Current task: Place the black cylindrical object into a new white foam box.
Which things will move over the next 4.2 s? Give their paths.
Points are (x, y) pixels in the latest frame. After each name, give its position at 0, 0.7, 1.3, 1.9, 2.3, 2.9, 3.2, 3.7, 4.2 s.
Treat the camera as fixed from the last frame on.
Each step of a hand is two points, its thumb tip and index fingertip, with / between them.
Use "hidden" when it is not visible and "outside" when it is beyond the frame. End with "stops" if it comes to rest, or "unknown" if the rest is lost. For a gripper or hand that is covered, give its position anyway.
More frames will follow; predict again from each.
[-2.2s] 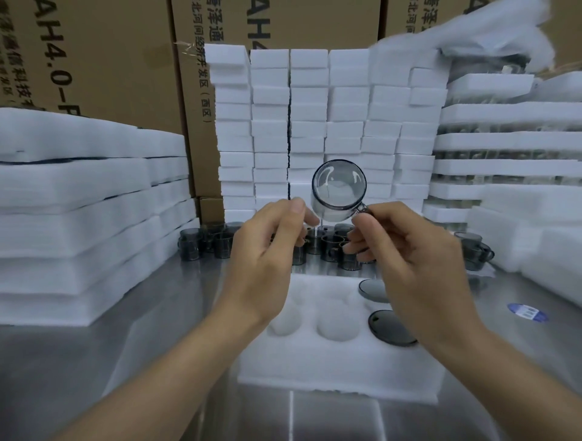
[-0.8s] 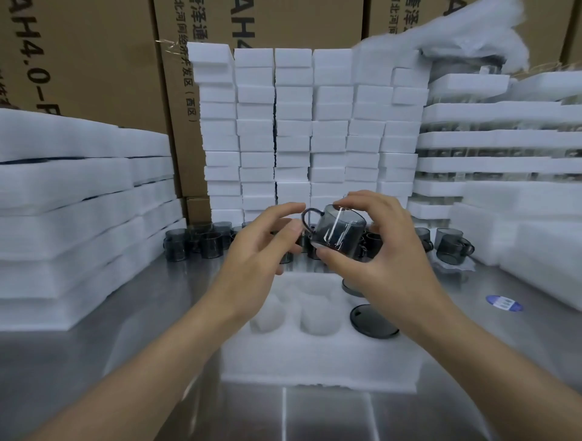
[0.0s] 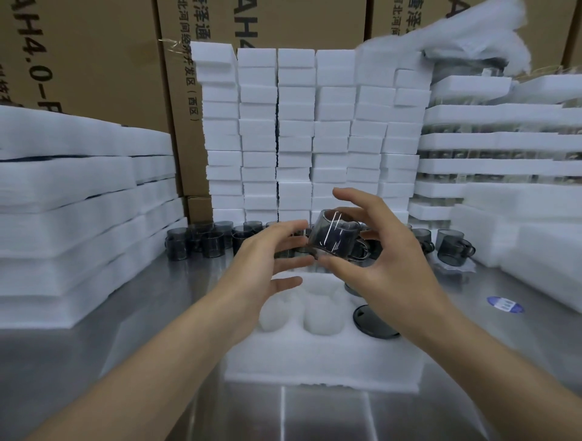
smoky black glass mug: (336, 235) (311, 259) (318, 275) (317, 285) stops
smoky black glass mug: (453, 250) (453, 250) (453, 250) (453, 250) (453, 250) (452, 247) (447, 247) (341, 180) (317, 202)
left hand: (294, 225)/(312, 222) (309, 257)/(305, 227) (314, 281)/(314, 267) (311, 283)/(320, 265) (232, 250)/(244, 256) (249, 290)/(252, 295) (248, 280)/(251, 288) (303, 233)/(296, 193) (322, 241)/(298, 198)
right hand: (320, 257)/(336, 192) (330, 257)/(329, 253) (325, 280)/(333, 286) (316, 285)/(305, 287) (419, 276)/(416, 268) (437, 258)/(452, 255) (449, 256)/(451, 260) (348, 218)/(350, 217) (323, 247)/(337, 182)

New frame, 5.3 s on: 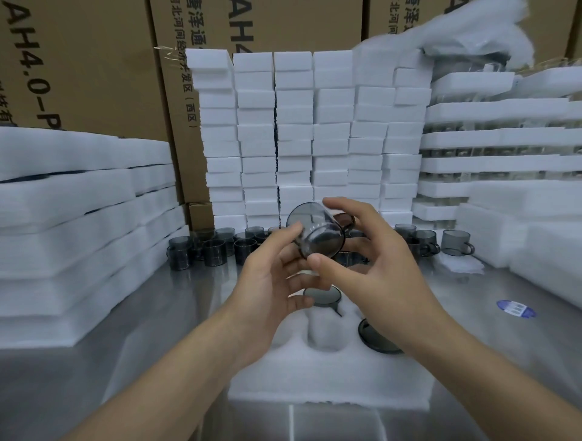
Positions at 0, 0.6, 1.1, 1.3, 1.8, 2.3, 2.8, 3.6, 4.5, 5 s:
smoky black glass mug: (316, 230) (339, 242) (317, 243) (321, 240) (309, 287) (326, 320) (326, 329) hidden hidden (326, 333)
smoky black glass mug: (456, 243) (456, 243) (456, 243) (456, 243) (456, 243) (456, 243) (456, 243) (456, 243) (452, 232) (327, 220)
left hand: (303, 226)/(331, 253) (296, 233)/(320, 247) (299, 235)/(324, 242) (297, 231)/(317, 229) (315, 260)/(299, 291) (353, 354)/(297, 306) (335, 315)/(313, 306) (423, 411)/(407, 285) (374, 377)/(400, 296) (330, 262)/(315, 211)
right hand: (312, 261)/(324, 204) (327, 244)/(359, 177) (309, 274)/(328, 207) (317, 270)/(327, 216) (321, 298)/(298, 268) (342, 291)/(320, 297) (323, 313)/(313, 296) (416, 277)/(418, 267) (453, 243)/(456, 244) (343, 242)/(340, 232)

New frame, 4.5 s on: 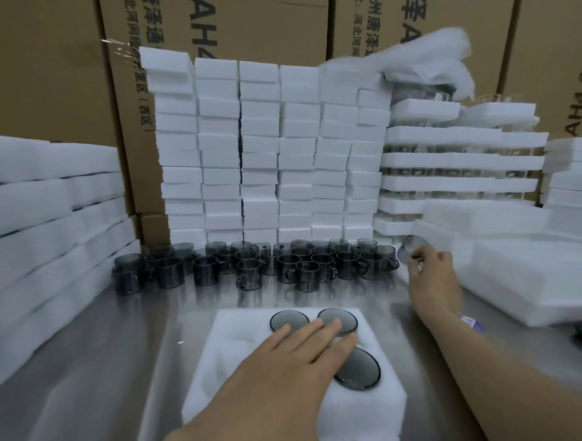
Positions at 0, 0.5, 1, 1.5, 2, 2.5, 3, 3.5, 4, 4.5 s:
smoky black glass mug: (413, 251) (306, 258) (299, 256) (291, 257) (267, 269) (289, 265) (306, 271) (279, 274) (270, 293) (244, 312)
left hand: (345, 412)/(369, 323) (300, 292)/(284, 239) (285, 271)/(258, 219) (302, 267)/(253, 211) (283, 279)/(252, 231) (264, 253)/(305, 257) (258, 258)/(271, 259) (264, 266)/(266, 244) (292, 276)/(265, 253) (246, 319)/(249, 279)
right hand: (412, 260)/(415, 260) (313, 270)/(310, 260) (307, 257)/(302, 252) (301, 266)/(275, 306) (330, 240)/(304, 229) (306, 251)/(273, 264) (302, 246)/(291, 266) (305, 245)/(301, 263) (289, 274)/(291, 289) (277, 312)/(258, 320)

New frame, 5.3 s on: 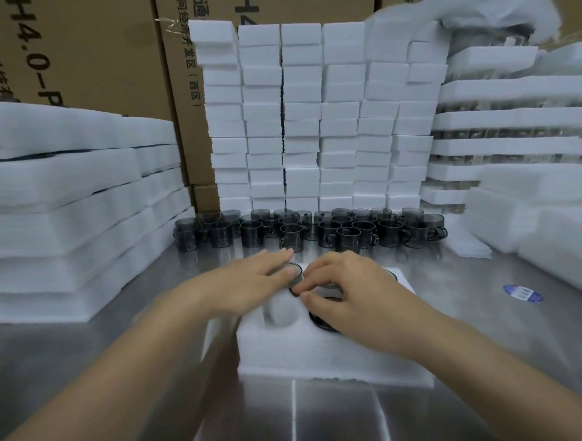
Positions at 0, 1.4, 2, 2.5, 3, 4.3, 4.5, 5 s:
smoky black glass mug: (416, 234) (419, 234) (427, 262) (338, 207) (312, 179) (305, 204) (303, 217) (275, 256)
left hand: (297, 266)/(296, 244) (268, 258)/(264, 278) (264, 258)/(271, 276) (327, 243)/(313, 180) (322, 204)/(288, 163) (291, 180)/(316, 199) (304, 191)/(317, 206) (290, 253)/(289, 226)
right hand: (302, 290)/(290, 290) (420, 246)/(426, 235) (424, 266)/(435, 258) (338, 229)/(346, 217) (334, 227)/(345, 176) (323, 204)/(299, 230) (318, 205)/(294, 232) (350, 203)/(326, 238)

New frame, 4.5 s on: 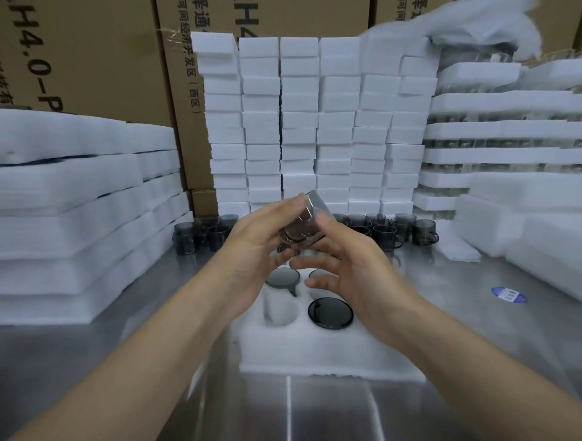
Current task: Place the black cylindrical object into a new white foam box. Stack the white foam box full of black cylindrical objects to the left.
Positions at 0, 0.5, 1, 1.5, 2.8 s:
smoky black glass mug: (305, 220) (278, 256) (275, 255) (274, 265) hidden
left hand: (305, 197)/(315, 210) (290, 255)/(289, 230) (292, 220)/(280, 246) (291, 242)/(259, 265) (354, 283)/(332, 240)
right hand: (317, 210)/(294, 235) (346, 208)/(324, 242) (273, 283)/(288, 231) (312, 237)/(297, 250) (394, 209)/(377, 226)

